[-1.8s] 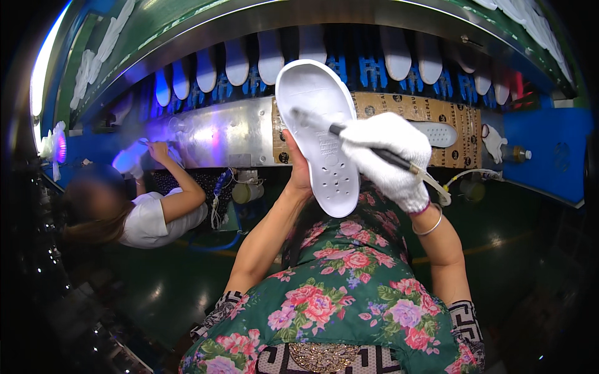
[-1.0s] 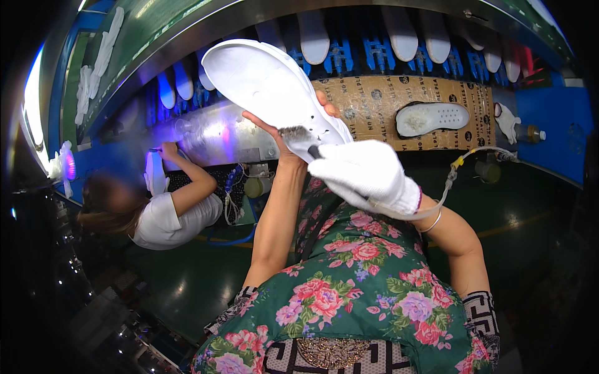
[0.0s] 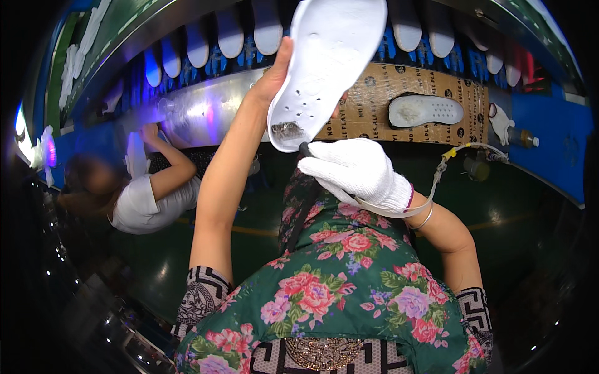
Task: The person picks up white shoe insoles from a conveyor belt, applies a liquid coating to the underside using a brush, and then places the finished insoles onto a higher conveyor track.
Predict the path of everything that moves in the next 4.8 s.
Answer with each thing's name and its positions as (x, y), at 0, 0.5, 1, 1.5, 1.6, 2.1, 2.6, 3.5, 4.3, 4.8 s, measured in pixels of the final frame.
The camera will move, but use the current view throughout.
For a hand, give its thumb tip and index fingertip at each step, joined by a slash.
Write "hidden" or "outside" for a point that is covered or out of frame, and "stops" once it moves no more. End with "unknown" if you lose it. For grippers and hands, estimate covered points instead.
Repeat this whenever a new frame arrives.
black-handled glue brush with feed tube: (320, 161) (333, 140) (383, 97) (368, 132) (377, 125) (370, 94) (345, 111) (344, 130) (355, 143) (335, 154)
white perforated shoe sole: (324, 67) (340, 81) (327, 91) (320, 118) (330, 117) (345, 114) (337, 90) (309, 55) (318, 58) (356, 56)
left hand: (272, 38)/(346, 57) (335, 50)/(334, 74) (317, 79)/(335, 72) (262, 125)/(315, 98) (286, 124)/(331, 82) (303, 111)/(352, 92) (298, 97)/(353, 82) (254, 74)/(345, 52) (261, 32)/(355, 46) (301, 13)/(381, 46)
right hand: (322, 171)/(308, 162) (328, 153)/(321, 142) (374, 101)/(370, 89) (361, 143)/(357, 129) (368, 132)/(366, 114) (363, 108)/(355, 75) (343, 121)/(336, 98) (344, 141)/(336, 128) (343, 155)/(340, 140) (336, 167)/(322, 158)

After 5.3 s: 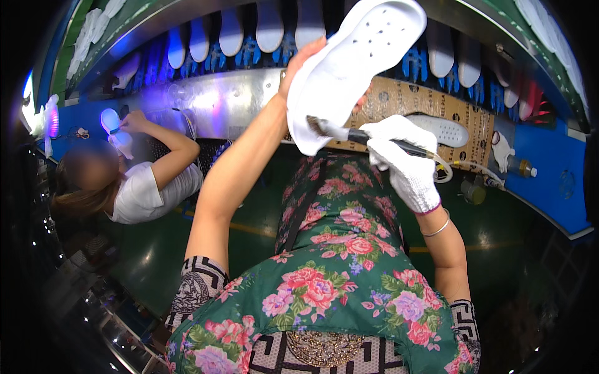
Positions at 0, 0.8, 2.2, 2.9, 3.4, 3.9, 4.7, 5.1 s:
black-handled glue brush with feed tube: (373, 140) (431, 127) (384, 109) (399, 114) (375, 110) (348, 148) (339, 150) (334, 157)
white perforated shoe sole: (348, 71) outside outside stops
white perforated shoe sole: hidden hidden (181, 19) (362, 121) (360, 126) (326, 125) (279, 100) (275, 90)
left hand: (316, 37)/(373, 59) outside (189, 50)/(162, 39) (314, 103)/(381, 101) (319, 112)/(370, 102) (284, 114)/(338, 102) (240, 105)/(318, 87) (232, 96)/(308, 77)
right hand: (375, 144)/(371, 136) (437, 133)/(438, 126) (391, 105)/(388, 98) (400, 122)/(399, 109) (370, 130)/(366, 108) (343, 152)/(337, 139) (334, 164)/(327, 153) (331, 172)/(322, 160)

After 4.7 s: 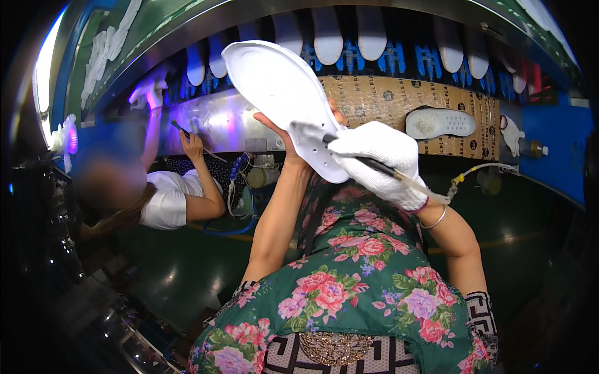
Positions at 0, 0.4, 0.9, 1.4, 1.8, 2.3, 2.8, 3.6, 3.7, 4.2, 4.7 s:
black-handled glue brush with feed tube: (346, 150) (343, 158) (339, 183) (343, 161) (379, 107) (370, 134) (366, 103) (371, 108) (353, 126) (365, 127) (360, 159)
white perforated shoe sole: (288, 108) (283, 100) (302, 85) (339, 87) (335, 103) (329, 129) (342, 117) (335, 101) (335, 98) (319, 80) (322, 74)
left hand: (252, 117)/(323, 93) (244, 109)/(313, 84) (247, 78)/(329, 70) (304, 59)/(344, 73) (328, 97)/(351, 94) (280, 128)/(328, 106) (305, 122)/(355, 97) (296, 111)/(347, 87) (291, 109)/(351, 83) (277, 97)/(351, 70) (274, 85)/(346, 57)
right hand: (343, 164)/(335, 153) (342, 172)/(331, 161) (332, 187)/(323, 181) (340, 167)/(335, 160) (378, 109)/(375, 100) (364, 142)/(361, 128) (364, 114)/(357, 91) (363, 121)/(361, 104) (352, 135)/(349, 120) (356, 141)/(355, 126) (356, 162)/(353, 151)

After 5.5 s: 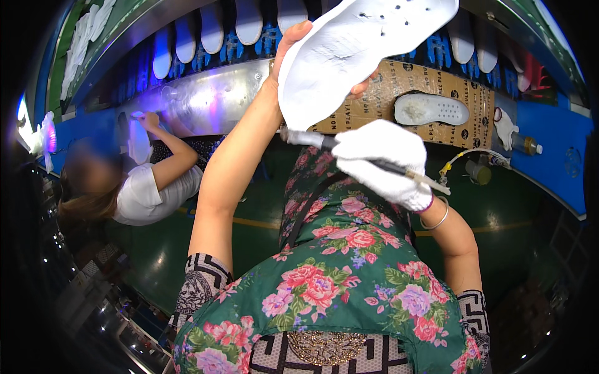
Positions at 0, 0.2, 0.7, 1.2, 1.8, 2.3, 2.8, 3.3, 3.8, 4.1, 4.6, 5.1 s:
black-handled glue brush with feed tube: (348, 151) (339, 155) (356, 127) (434, 57) (420, 109) (401, 119) (402, 116) (388, 98) (372, 90) (395, 89) (373, 101) (361, 78)
white perforated shoe sole: (354, 47) (364, 54) (344, 47) (350, 86) hidden hidden hidden hidden hidden hidden hidden hidden
white perforated shoe sole: hidden hidden hidden hidden hidden hidden hidden hidden outside (229, 41) (336, 103) (346, 107)
left hand: (294, 16)/(380, 40) (314, 18)/(385, 49) (289, 22)/(368, 37) (301, 67)/(359, 73) outside outside outside outside (153, 2)/(145, 9) (232, 56)/(231, 28) (285, 93)/(348, 81) (299, 99)/(361, 78)
right hand: (344, 164)/(338, 153) (341, 165)/(328, 156) (346, 140)/(343, 127) (398, 66)/(396, 50) (425, 112)/(424, 101) (402, 119)/(401, 109) (404, 115)/(404, 107) (394, 96)/(393, 90) (375, 86)/(375, 78) (404, 90)/(402, 78) (375, 106)/(371, 94) (355, 103)/(347, 75)

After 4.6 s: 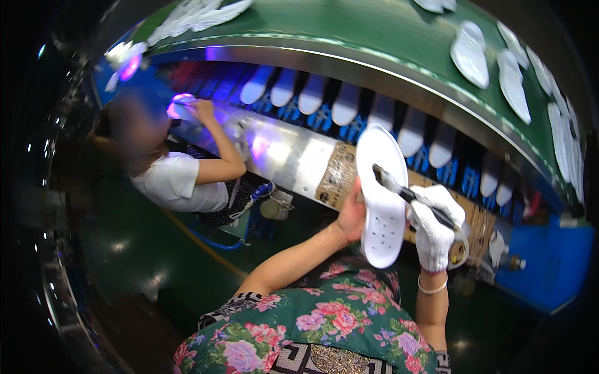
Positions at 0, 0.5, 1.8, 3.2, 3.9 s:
black-handled glue brush with feed tube: (416, 200) (415, 184) (383, 217) (367, 233) (426, 180)
white perforated shoe sole: (383, 195) (391, 200) (345, 171) (366, 157) (397, 73)
left hand: (352, 175)/(395, 183) (367, 183)/(404, 184) (305, 162)/(371, 167) (336, 127)/(388, 156) (363, 36)/(405, 37)
right hand: (416, 203)/(416, 195) (405, 198)/(410, 180) (374, 224)/(375, 213) (357, 239)/(356, 230) (434, 183)/(430, 172)

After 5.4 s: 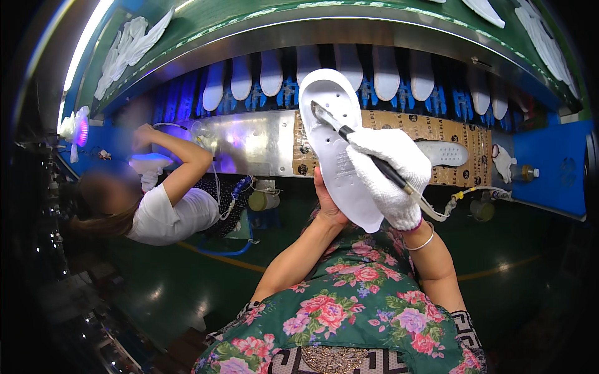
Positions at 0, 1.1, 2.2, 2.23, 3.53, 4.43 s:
black-handled glue brush with feed tube: (360, 147) (340, 182) (357, 190) (357, 185) (420, 104) (418, 164)
white perforated shoe sole: (339, 151) (314, 118) (363, 102) (366, 105) (359, 130) outside
left hand: (311, 166)/(351, 143) (275, 137)/(345, 113) (300, 89)/(365, 101) (304, 89)/(363, 102) (319, 120)/(369, 124) outside
right hand: (353, 168)/(348, 145) (337, 186)/(331, 174) (346, 201)/(341, 190) (348, 197)/(342, 185) (405, 107)/(404, 93) (425, 164)/(423, 156)

